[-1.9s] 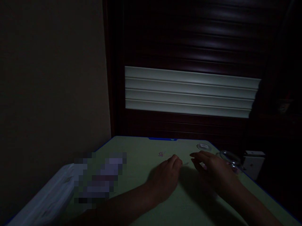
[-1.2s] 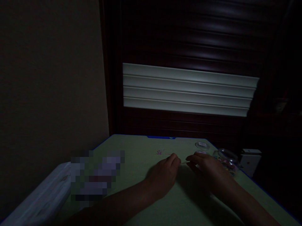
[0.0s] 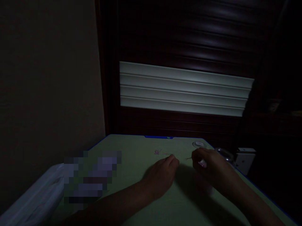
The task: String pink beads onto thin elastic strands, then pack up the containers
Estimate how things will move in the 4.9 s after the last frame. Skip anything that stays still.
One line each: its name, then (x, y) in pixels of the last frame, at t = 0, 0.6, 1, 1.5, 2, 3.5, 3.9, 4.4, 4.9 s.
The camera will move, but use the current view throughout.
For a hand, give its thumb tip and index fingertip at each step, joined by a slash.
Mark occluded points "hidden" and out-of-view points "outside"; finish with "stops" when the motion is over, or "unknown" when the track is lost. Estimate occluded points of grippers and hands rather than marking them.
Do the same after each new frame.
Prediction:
small pink elastic band: (189, 159) (201, 162) hidden hidden hidden hidden hidden hidden hidden
small pink elastic band: hidden hidden hidden hidden hidden (161, 156) (176, 158) (179, 162) (179, 164)
left hand: (175, 166)/(177, 169) (175, 166)/(177, 169) (175, 167)/(178, 170) (175, 167)/(177, 169) (165, 159)/(167, 163) (158, 154)/(160, 156) (170, 158)/(173, 161) (172, 163)/(175, 164) (173, 164)/(176, 166)
right hand: (199, 162)/(195, 165) (207, 165)/(208, 169) (205, 167)/(206, 172) (194, 158)/(196, 165) (188, 162)/(186, 167) (188, 162)/(187, 168) (189, 162)/(182, 161) (188, 165)/(180, 163) (188, 164)/(185, 171)

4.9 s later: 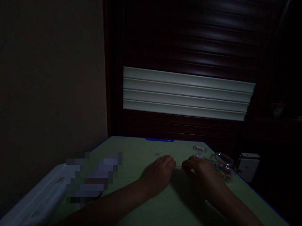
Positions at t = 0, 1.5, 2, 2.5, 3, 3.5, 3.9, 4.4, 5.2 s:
left hand: (173, 167)/(176, 169) (171, 166)/(173, 169) (164, 160)/(165, 164) (153, 156)/(155, 159) (154, 155)/(157, 155) (155, 156)/(157, 158) (156, 156)/(157, 159) (154, 155)/(156, 157) (171, 167)/(174, 166)
right hand: (188, 168)/(185, 175) (198, 160)/(193, 162) (190, 164)/(184, 166) (190, 165)/(185, 167) (188, 165)/(183, 169) (188, 166)/(184, 171) (187, 167)/(184, 172) (188, 167)/(185, 173) (188, 168)/(181, 165)

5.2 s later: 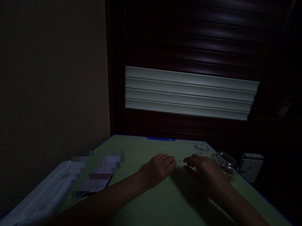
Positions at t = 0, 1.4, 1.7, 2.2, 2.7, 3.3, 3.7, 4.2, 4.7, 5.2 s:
small pink elastic band: (178, 162) (181, 167) (186, 166) (202, 162) (204, 163) hidden hidden hidden hidden hidden
left hand: (173, 166)/(176, 165) (176, 171)/(178, 169) (176, 170)/(178, 169) (175, 169)/(177, 168) (173, 168)/(177, 167) (174, 168)/(177, 167) (171, 163)/(174, 163) (158, 154)/(160, 155) (157, 154)/(156, 156) (157, 154)/(156, 156)
right hand: (189, 167)/(182, 164) (189, 168)/(185, 174) (194, 166)/(194, 175) (209, 163)/(205, 169) (215, 166)/(210, 172) (217, 166)/(206, 166) (195, 166)/(192, 172) (187, 172)/(186, 180) (186, 175)/(186, 183) (186, 176)/(186, 184)

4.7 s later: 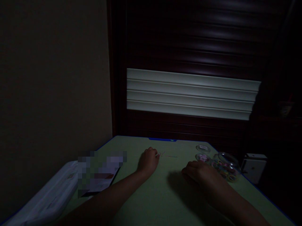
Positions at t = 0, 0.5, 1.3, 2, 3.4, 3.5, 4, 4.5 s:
small pink elastic band: hidden hidden hidden (172, 153) (181, 166) (182, 166) (194, 164) (205, 164)
left hand: (158, 155)/(158, 156) (159, 155)/(158, 156) (156, 154)/(159, 155) (167, 155)/(170, 156) (176, 167)/(178, 168) stops
right hand: (187, 175)/(188, 183) (187, 176)/(188, 184) (187, 175)/(188, 183) (193, 162)/(187, 163) (188, 167)/(185, 172) (188, 166)/(185, 172) (204, 166)/(200, 169) (217, 167)/(209, 168)

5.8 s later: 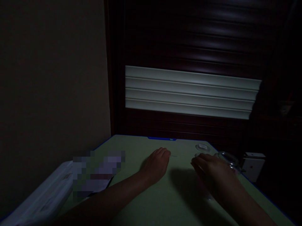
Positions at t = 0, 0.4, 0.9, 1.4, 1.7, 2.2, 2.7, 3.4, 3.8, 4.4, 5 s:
small pink elastic band: hidden hidden hidden hidden hidden hidden hidden (178, 161) (181, 167) (182, 168) (203, 163)
left hand: (168, 157)/(170, 159) (162, 153)/(164, 156) (159, 154)/(159, 157) (161, 155)/(159, 157) (159, 154)/(159, 158) (159, 155)/(160, 158) (164, 154)/(165, 157) (175, 164)/(176, 164) (176, 168)/(178, 168) stops
right hand: (197, 164)/(195, 170) (185, 174)/(184, 182) (186, 173)/(184, 182) (185, 173)/(184, 181) (185, 173)/(184, 181) (185, 173)/(184, 181) (185, 170)/(182, 176) (191, 164)/(185, 164) (189, 169)/(184, 167) (191, 168)/(188, 176) (210, 162)/(205, 167)

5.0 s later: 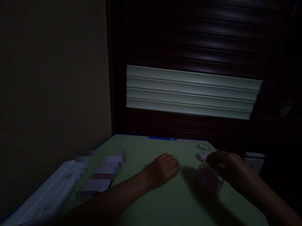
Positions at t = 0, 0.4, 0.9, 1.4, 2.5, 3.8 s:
small pink elastic band: (204, 163) (210, 168) hidden hidden hidden hidden
left hand: (178, 168)/(178, 169) (177, 167)/(178, 168) (177, 167)/(178, 168) (176, 164)/(176, 165) (161, 154)/(162, 157) (165, 152)/(165, 155)
right hand: (212, 162)/(206, 167) (214, 165)/(213, 173) (214, 165)/(215, 174) (208, 161)/(204, 165) (181, 177)/(180, 185) (185, 173)/(184, 181)

